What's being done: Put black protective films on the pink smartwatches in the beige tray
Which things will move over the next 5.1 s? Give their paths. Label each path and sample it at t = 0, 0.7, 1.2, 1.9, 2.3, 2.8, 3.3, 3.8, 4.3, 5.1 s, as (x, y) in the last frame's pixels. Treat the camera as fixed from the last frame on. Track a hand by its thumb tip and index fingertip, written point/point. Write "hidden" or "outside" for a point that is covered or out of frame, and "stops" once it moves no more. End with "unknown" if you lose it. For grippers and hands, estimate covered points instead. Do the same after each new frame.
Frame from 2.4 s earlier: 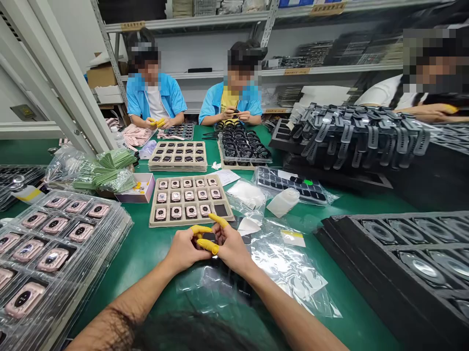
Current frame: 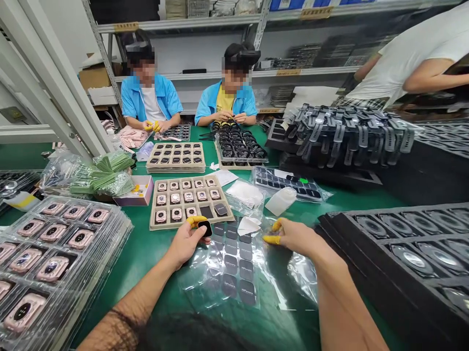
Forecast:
pink smartwatch: (204, 229) (208, 240) (211, 237) (172, 207) (174, 208) (183, 213) (202, 228) (211, 239) stops
small white wiping cloth: (248, 225) (212, 238) (210, 238) (246, 226) stops
clear sheet of black films: (231, 263) (231, 263) (231, 263) (213, 257) (214, 258) (216, 255) (221, 264) stops
black protective film: hidden hidden hidden hidden (189, 253) (182, 252) (216, 251) (213, 240) stops
left hand: (209, 227)/(204, 221) (216, 253)/(213, 232) (216, 252)/(212, 234) (178, 215)/(174, 205) (180, 216)/(175, 205) (194, 222)/(188, 212) (211, 239)/(203, 222) (214, 252)/(214, 232) stops

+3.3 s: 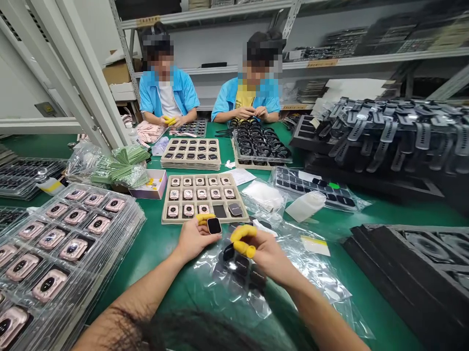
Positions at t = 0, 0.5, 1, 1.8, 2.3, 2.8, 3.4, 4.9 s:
pink smartwatch: (214, 225) (223, 238) (224, 238) (224, 238) (223, 238) (222, 235) (219, 232) (220, 211)
black protective film: (229, 252) (225, 239) (224, 238) (224, 238) (224, 238) (222, 235) (219, 232) (220, 211)
left hand: (224, 238)/(216, 220) (226, 252)/(227, 231) (226, 252)/(227, 232) (226, 252)/(226, 231) (225, 252)/(226, 232) (228, 249)/(224, 230) (226, 246)/(222, 227) (205, 215)/(209, 210)
right hand: (227, 243)/(228, 244) (225, 234)/(229, 233) (225, 234)/(228, 233) (224, 233)/(228, 233) (224, 234)/(228, 233) (236, 231)/(233, 218) (231, 238)/(221, 223) (234, 212)/(229, 206)

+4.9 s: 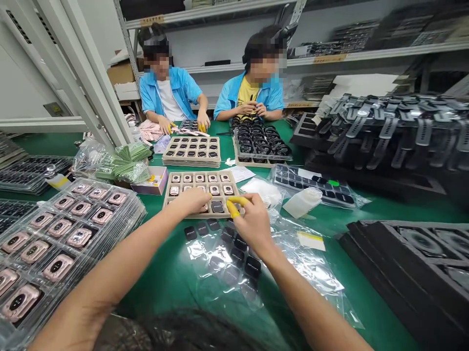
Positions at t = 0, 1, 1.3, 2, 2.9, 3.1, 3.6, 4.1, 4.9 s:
pink smartwatch: (203, 207) (213, 229) (199, 214) (213, 230) (199, 218) (203, 222) (199, 225) (204, 218) (204, 215)
small white wiping cloth: (261, 224) (261, 224) (261, 224) (220, 229) (242, 216) stops
clear sheet of black films: (224, 255) (224, 255) (224, 255) (224, 255) (226, 252) (231, 254) (235, 254) stops
left hand: (203, 209)/(207, 205) (221, 245)/(219, 223) (209, 223)/(200, 208) (220, 245)/(215, 225) (205, 226)/(200, 209) (205, 232)/(203, 217) (203, 234)/(200, 222) (212, 230)/(205, 211) (212, 226)/(204, 207)
right hand: (230, 206)/(226, 201) (228, 225)/(227, 230) (223, 234)/(224, 231) (219, 227)/(215, 227) (206, 250)/(203, 223) (210, 244)/(205, 224) (211, 241)/(209, 218) (219, 224)/(217, 211) (222, 223)/(220, 216)

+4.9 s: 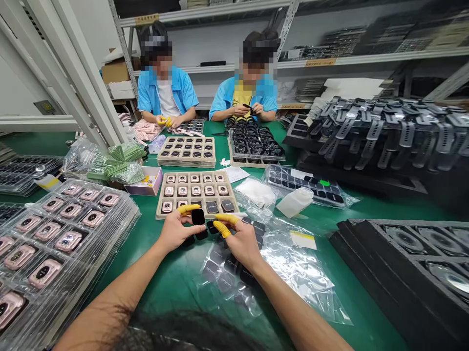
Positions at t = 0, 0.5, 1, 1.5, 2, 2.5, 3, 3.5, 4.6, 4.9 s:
pink smartwatch: (198, 216) (196, 214) (209, 230) (210, 234) (210, 233) (209, 234) (210, 232) (204, 227) (211, 235) (211, 235)
black protective film: (212, 227) (229, 235) (211, 232) (210, 233) (210, 233) (209, 234) (210, 232) (204, 227) (211, 235) (211, 235)
left hand: (206, 227)/(198, 208) (203, 224)/(195, 208) (216, 245)/(211, 224) (215, 248)/(212, 228) (215, 247)/(212, 228) (215, 247)/(213, 227) (215, 246)/(212, 227) (213, 240)/(206, 220) (217, 250)/(213, 231) (217, 252)/(214, 232)
right hand: (216, 224)/(215, 217) (229, 230)/(231, 230) (211, 226)/(217, 227) (210, 229)/(217, 228) (211, 229)/(216, 229) (211, 228)/(216, 229) (215, 225)/(219, 220) (214, 238)/(205, 218) (209, 227)/(215, 212) (212, 226)/(218, 212)

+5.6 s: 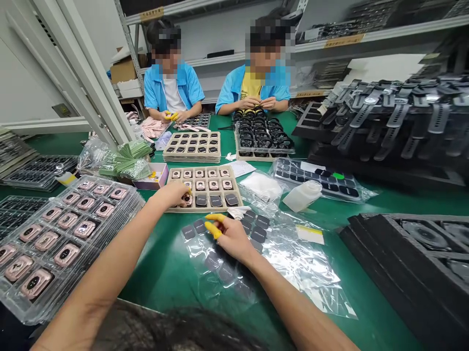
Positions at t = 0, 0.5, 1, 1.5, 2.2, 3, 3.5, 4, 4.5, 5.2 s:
pink smartwatch: (186, 199) (187, 200) (202, 213) (197, 209) (209, 218) (209, 224) (212, 227) (186, 197) (200, 209) (205, 213)
small white wiping cloth: (238, 212) (238, 212) (238, 212) (238, 212) (234, 214) (209, 223) (237, 212) (242, 212) stops
left hand: (183, 204)/(188, 200) (186, 200)/(184, 201) (214, 222)/(212, 214) (202, 204)/(203, 206) (218, 231)/(211, 214) (217, 237)/(214, 220) (218, 242)/(218, 221) (196, 208)/(190, 192) (208, 221)/(202, 204) (209, 224)/(207, 208)
right hand: (208, 225)/(205, 220) (207, 229)/(202, 226) (221, 224)/(209, 214) (216, 232)/(221, 240) (243, 215)/(239, 211) (219, 221)/(213, 220) (233, 214)/(228, 209) (210, 233)/(209, 216) (217, 222)/(216, 218) (221, 214)/(226, 213)

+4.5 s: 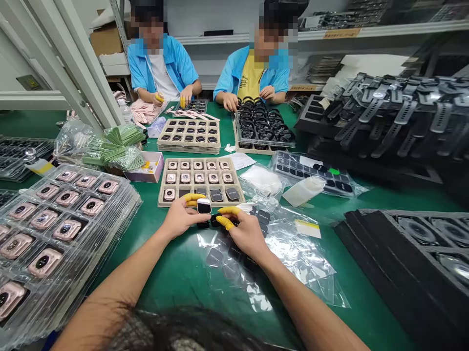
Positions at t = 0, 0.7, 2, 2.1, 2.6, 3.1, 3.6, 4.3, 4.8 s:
pink smartwatch: (204, 206) (209, 210) (216, 221) (216, 221) (213, 217) (214, 216) (214, 221) (215, 228) (185, 195)
black protective film: (215, 221) (224, 216) (216, 221) (216, 221) (213, 217) (214, 216) (214, 221) (215, 228) (185, 195)
left hand: (211, 218)/(203, 199) (211, 220)/(208, 203) (218, 235)/(216, 216) (218, 234)/(217, 215) (220, 231)/(215, 211) (220, 230)/(214, 210) (221, 237)/(218, 216) (223, 244)/(219, 224) (183, 200)/(180, 182)
right hand: (219, 218)/(218, 213) (228, 212)/(231, 209) (215, 217)/(221, 217) (217, 215)/(222, 214) (219, 226)/(210, 206) (222, 217)/(224, 194) (215, 218)/(222, 200) (216, 218)/(220, 203) (223, 210)/(223, 210)

